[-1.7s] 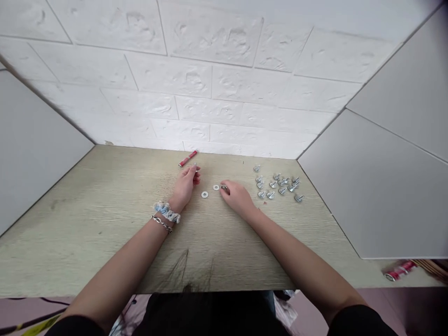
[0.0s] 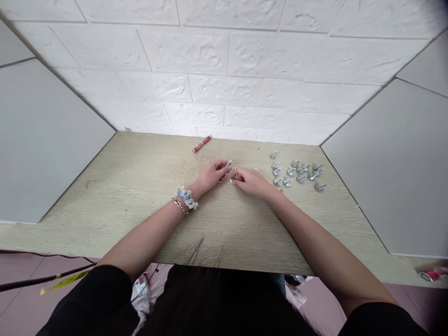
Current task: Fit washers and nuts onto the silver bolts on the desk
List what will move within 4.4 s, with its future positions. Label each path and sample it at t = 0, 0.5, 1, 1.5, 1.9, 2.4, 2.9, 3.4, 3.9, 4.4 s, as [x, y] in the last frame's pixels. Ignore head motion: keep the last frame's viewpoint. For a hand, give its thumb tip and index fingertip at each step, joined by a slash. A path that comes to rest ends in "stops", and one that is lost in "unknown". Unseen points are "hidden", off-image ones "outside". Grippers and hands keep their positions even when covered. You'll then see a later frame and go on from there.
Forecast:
flat silver washer: [232, 181] [234, 181] [231, 180] [230, 188] [230, 182] [237, 181] [237, 182] [237, 182] [237, 183] [238, 171]
right hand: [234, 182]/[232, 181] [236, 183]/[234, 182] [236, 182]/[231, 180] [233, 184]/[228, 179] [230, 184]/[229, 180] [236, 182]/[238, 179] [238, 181]/[239, 181] [237, 183]/[238, 181] [237, 184]/[239, 181] [240, 170]/[233, 169]

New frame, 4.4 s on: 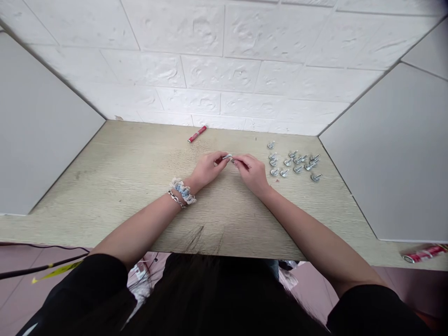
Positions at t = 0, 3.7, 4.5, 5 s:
flat silver washer: [232, 160] [225, 153] stops
right hand: [236, 161]/[229, 160] [278, 192]/[306, 110] [234, 164]/[233, 157] [237, 163]/[237, 163]

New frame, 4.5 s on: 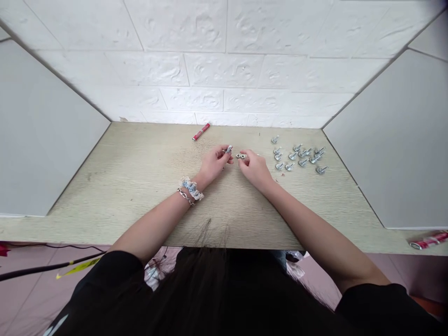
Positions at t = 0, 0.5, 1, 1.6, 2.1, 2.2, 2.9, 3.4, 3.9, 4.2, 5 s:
silver bolt: [229, 149] [231, 150] [236, 145] [242, 149] [241, 151] [241, 151] [241, 152] [241, 154] [243, 151] stops
flat silver washer: [229, 150] [231, 151] [237, 146] hidden hidden hidden hidden hidden hidden hidden hidden
left hand: [231, 153]/[233, 150] [233, 153]/[235, 153] [239, 146]/[240, 144] [244, 153]/[246, 153] [244, 154]/[248, 154] [243, 154]/[247, 155] [243, 155]/[247, 155] [243, 156]/[246, 159] [242, 155]/[246, 155] stops
right hand: [239, 159]/[238, 152] [242, 158]/[242, 158] [242, 156]/[242, 155] [248, 148]/[246, 146] [246, 150]/[244, 147] [246, 149]/[243, 147] [245, 150]/[243, 149] [244, 151]/[247, 161] [250, 146]/[243, 154] [247, 148]/[240, 145] [242, 156]/[238, 147]

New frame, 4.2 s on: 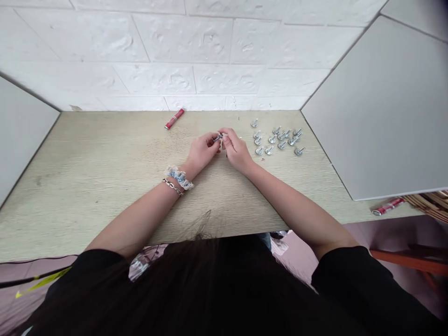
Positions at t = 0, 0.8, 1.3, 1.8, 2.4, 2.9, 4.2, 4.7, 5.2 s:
right hand: [223, 135]/[217, 133] [220, 144]/[215, 135] [223, 142]/[218, 137] [222, 143]/[217, 137] [224, 143]/[222, 136] [223, 143]/[219, 133] [220, 135]/[217, 132] [222, 130]/[227, 139] [215, 138]/[226, 140]

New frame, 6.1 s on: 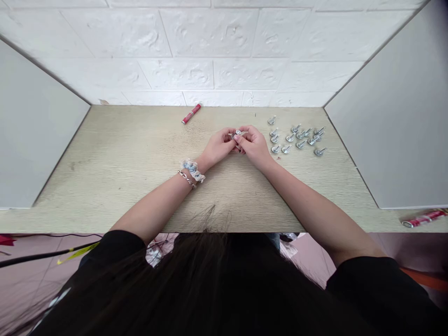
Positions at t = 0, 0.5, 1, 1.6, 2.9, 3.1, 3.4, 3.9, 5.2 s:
right hand: [231, 134]/[237, 134] [234, 133]/[235, 130] [234, 137]/[238, 127] [237, 134]/[239, 129] [236, 134]/[244, 136] [237, 133]/[236, 132] [234, 135]/[249, 141] [235, 138]/[231, 133] [237, 130]/[240, 136]

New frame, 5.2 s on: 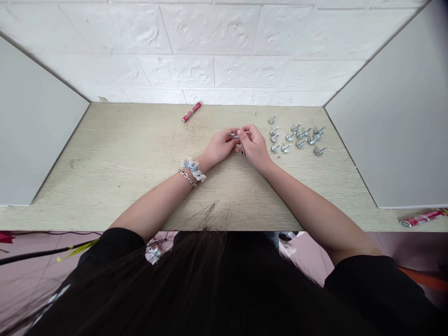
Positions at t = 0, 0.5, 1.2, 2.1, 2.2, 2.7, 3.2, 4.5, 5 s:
silver bolt: [235, 136] [236, 133] [236, 133] [236, 135] [236, 135] [244, 131] [240, 132] [237, 135] [240, 134]
left hand: [241, 140]/[245, 135] [238, 139]/[241, 133] [238, 137]/[241, 133] [241, 138]/[243, 134] [240, 138]/[244, 134] [241, 142]/[243, 128] [266, 203]/[277, 188] [260, 188]/[263, 173] [260, 188]/[267, 172]
right hand: [238, 128]/[240, 135] [262, 121]/[247, 126] [243, 133]/[241, 128] [237, 132]/[239, 130] [236, 134]/[236, 130] [239, 129]/[244, 132] [239, 125]/[243, 129] [237, 128]/[241, 132] [239, 125]/[244, 130]

